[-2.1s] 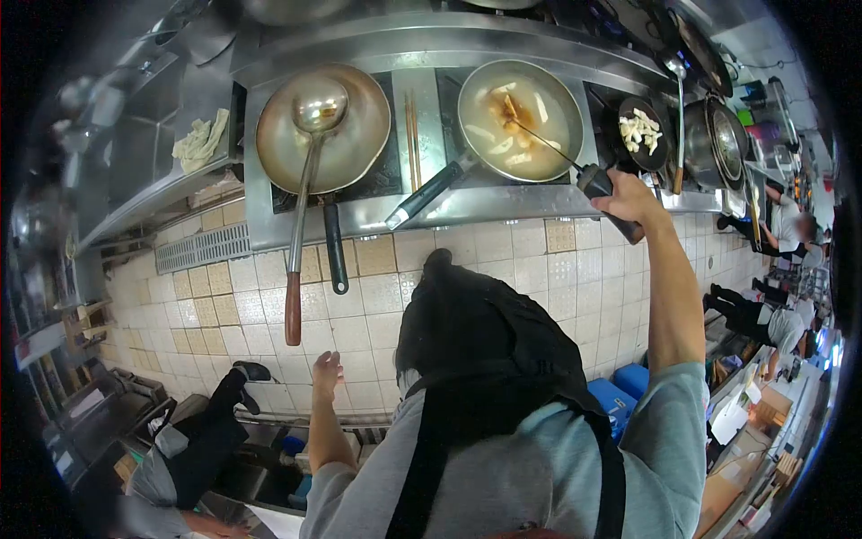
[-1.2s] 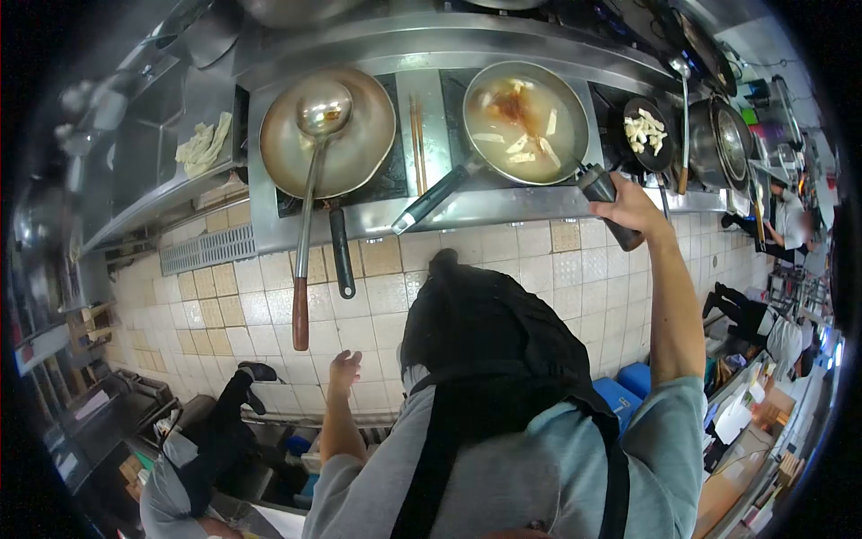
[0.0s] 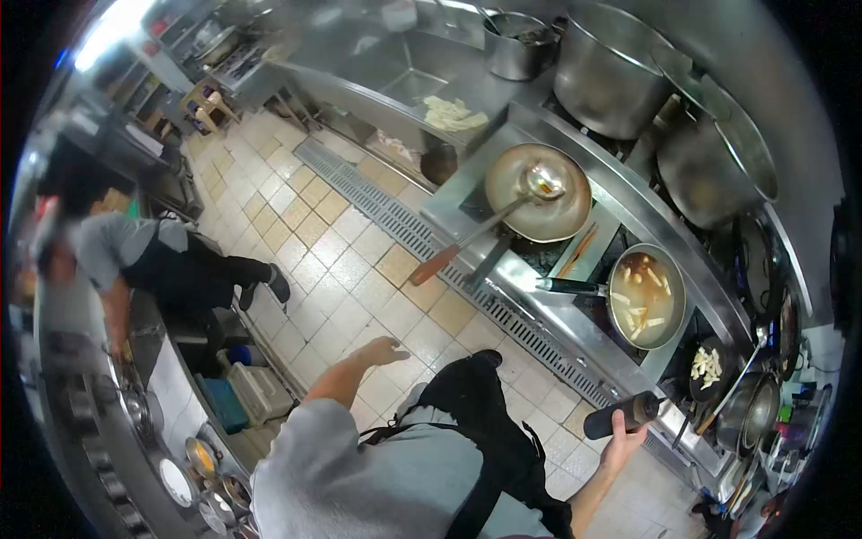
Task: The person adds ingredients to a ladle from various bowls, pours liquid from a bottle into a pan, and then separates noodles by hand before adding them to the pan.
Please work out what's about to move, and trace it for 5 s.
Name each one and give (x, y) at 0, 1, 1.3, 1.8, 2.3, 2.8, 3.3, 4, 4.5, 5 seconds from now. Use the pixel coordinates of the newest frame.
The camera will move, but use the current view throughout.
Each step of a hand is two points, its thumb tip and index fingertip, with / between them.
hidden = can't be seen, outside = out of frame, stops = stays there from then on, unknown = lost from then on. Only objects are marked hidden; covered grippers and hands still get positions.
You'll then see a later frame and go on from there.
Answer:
dark sauce squeeze bottle: (621, 416) (464, 485) (369, 415) (371, 427) (355, 414) (363, 426) (408, 484) (378, 493) outside outside
left hand: (407, 353)/(395, 342) (334, 343)/(336, 331) (291, 338)/(288, 334) (278, 342)/(279, 333) (269, 350)/(267, 342) (268, 367)/(267, 357) (292, 390)/(296, 374) (369, 485)/(405, 487) outside outside
right hand: (617, 409)/(636, 400) (470, 474)/(494, 477) (370, 406)/(396, 399) (373, 416)/(397, 414) (352, 404)/(378, 400) (358, 418)/(380, 410) (397, 471)/(425, 467) (364, 479)/(396, 492) (312, 529)/outside (256, 524)/(262, 530)

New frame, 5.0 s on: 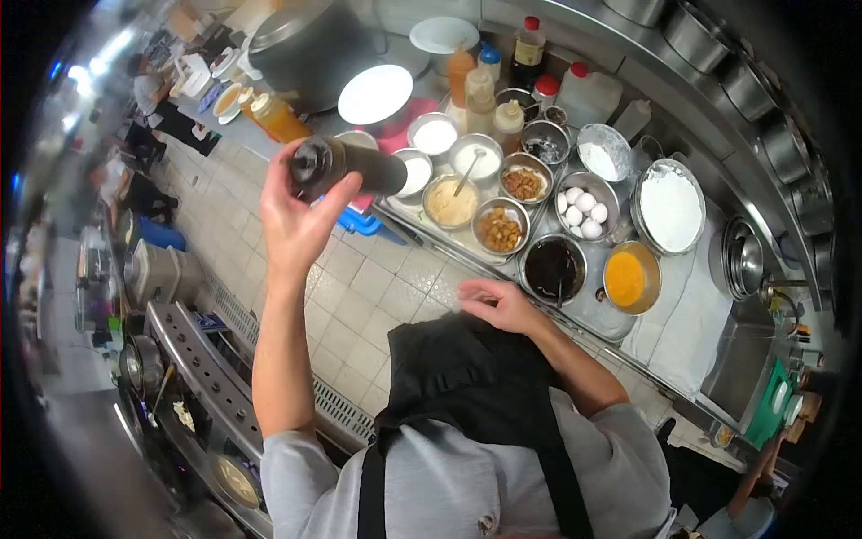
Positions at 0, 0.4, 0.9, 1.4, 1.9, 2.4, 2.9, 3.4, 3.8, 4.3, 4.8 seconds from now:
dark sauce squeeze bottle: (347, 168) (418, 73) (452, 98) stops
beige translucent squeeze bottle: (481, 113) (481, 113) (481, 113) (479, 111) (406, 82) (271, 453) outside (262, 533) stops
left hand: (356, 173)/(315, 141) (425, 67)/(399, 49) (448, 97)/(445, 71) (483, 120)/(469, 90) (405, 73)/(394, 59) (247, 468)/(250, 455) (262, 538)/outside (261, 529)/(255, 529) (257, 528)/(254, 526) stops
right hand: (467, 305)/(461, 286) (495, 275)/(494, 267) (508, 267)/(508, 263) (519, 264)/(519, 260) (534, 249)/(531, 244) (457, 286)/(452, 285) (356, 401)/(359, 400) (341, 428)/(344, 425) (350, 416)/(355, 414) (358, 407)/(364, 405) (370, 405)/(373, 401)

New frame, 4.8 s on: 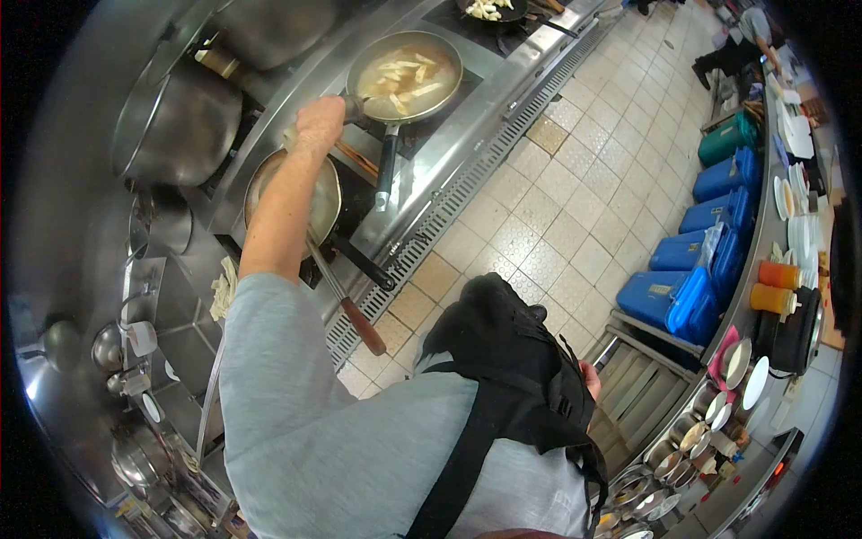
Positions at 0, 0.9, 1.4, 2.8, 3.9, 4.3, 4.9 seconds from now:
beige translucent squeeze bottle: (322, 121) (316, 124) (311, 126) (737, 391) (721, 441) stops
left hand: (331, 116)/(332, 107) (327, 118)/(328, 111) (322, 122)/(323, 115) (740, 424)/(763, 403) (719, 369)/(728, 365) (654, 312)/(657, 305) (642, 359)/(642, 353)
right hand: (575, 362)/(574, 361) (571, 363)/(568, 364) (569, 361)/(566, 363) (623, 430)/(619, 427) (612, 426)/(605, 426) (598, 444)/(595, 441) (520, 447)/(515, 443)

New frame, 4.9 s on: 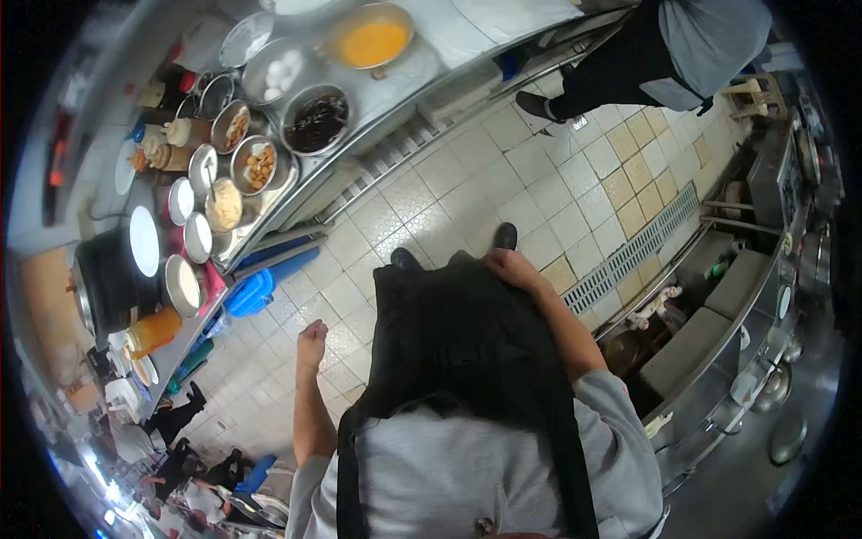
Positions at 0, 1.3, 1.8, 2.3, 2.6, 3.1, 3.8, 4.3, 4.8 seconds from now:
translucent plastic noodle bin: hidden (370, 141) (403, 154) (404, 159) (404, 159) (405, 157) (420, 175) stops
left hand: (324, 323)/(321, 317) (341, 107)/(357, 97) (405, 164)/(414, 162) (410, 168)/(406, 164) (386, 146)/(383, 146) (365, 158)/(353, 160) (381, 209)/(369, 192) (372, 203)/(351, 196) (432, 149)/(410, 142)
right hand: (489, 259)/(492, 258) (504, 224)/(503, 225) (496, 217)/(495, 217) (480, 196)/(478, 194) (478, 199)/(476, 196) (476, 186)/(475, 181) (485, 169)/(486, 161) (475, 166)/(474, 159) (474, 163)/(473, 157)

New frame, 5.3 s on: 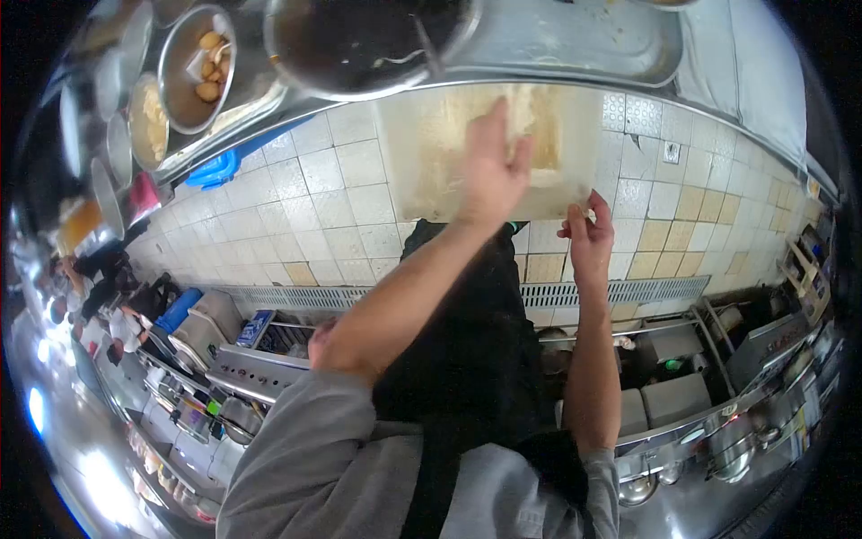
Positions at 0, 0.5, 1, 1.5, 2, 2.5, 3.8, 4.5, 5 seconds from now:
sheet of dried rice noodles: (512, 119) (495, 130) (469, 132) (487, 135) (487, 131) (371, 214) (625, 287) (579, 262) (571, 258)
sheet of dried rice noodles: hidden hidden hidden hidden hidden (469, 137) (487, 134) (402, 235) (394, 250)
left hand: (519, 133)/(499, 104) (468, 106)/(456, 96) (449, 128)/(432, 119) (454, 155)/(439, 138) (440, 214)/(469, 148) (285, 344)/(299, 269) (462, 143)/(444, 123) (372, 254)/(375, 219) (362, 269)/(361, 244)
right hand: (573, 204)/(582, 188) (574, 198)/(578, 189) (566, 211)/(587, 188) (549, 226)/(565, 195) (497, 179)/(508, 150) (533, 167)/(538, 145) (631, 317)/(633, 291) (593, 288)/(591, 269) (581, 285)/(574, 267)

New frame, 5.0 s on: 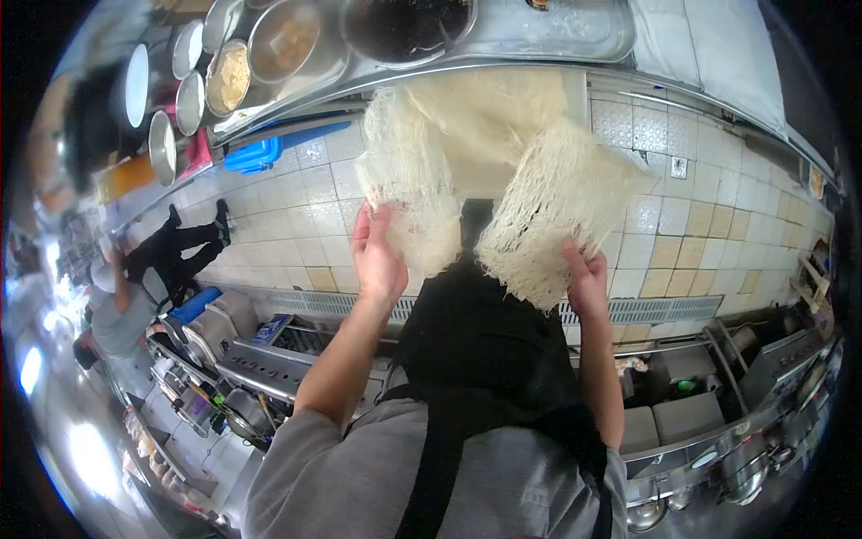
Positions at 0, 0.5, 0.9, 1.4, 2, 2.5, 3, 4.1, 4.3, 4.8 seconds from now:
sheet of dried rice noodles: (559, 213) (567, 199) (575, 190) (570, 178) (598, 239) (597, 231) (587, 218) (574, 236) (573, 242) (632, 283)
sheet of dried rice noodles: (408, 182) (447, 166) (461, 186) (506, 150) (638, 218) (646, 217) (633, 211) hidden hidden hidden
sheet of dried rice noodles: (492, 112) (492, 112) (492, 112) (489, 115) (487, 117) (520, 118) (501, 127) (607, 194) (604, 200) (679, 269)
left hand: (382, 205)/(383, 190) (429, 177)/(414, 158) (467, 223)/(450, 184) (513, 200)/(538, 193) (458, 100)/(446, 88) (513, 108)/(495, 109) (466, 129)/(437, 117) (535, 285)/(546, 231) (519, 285)/(538, 234) (597, 314)/(628, 302)
right hand: (571, 238)/(566, 228) (560, 237)/(558, 225) (571, 233)/(567, 221) (556, 219)/(563, 202) (615, 283)/(622, 269) (614, 268)/(621, 253) (606, 258)/(609, 243) (615, 278)/(597, 253) (614, 282)/(601, 254) (625, 315)/(629, 283)

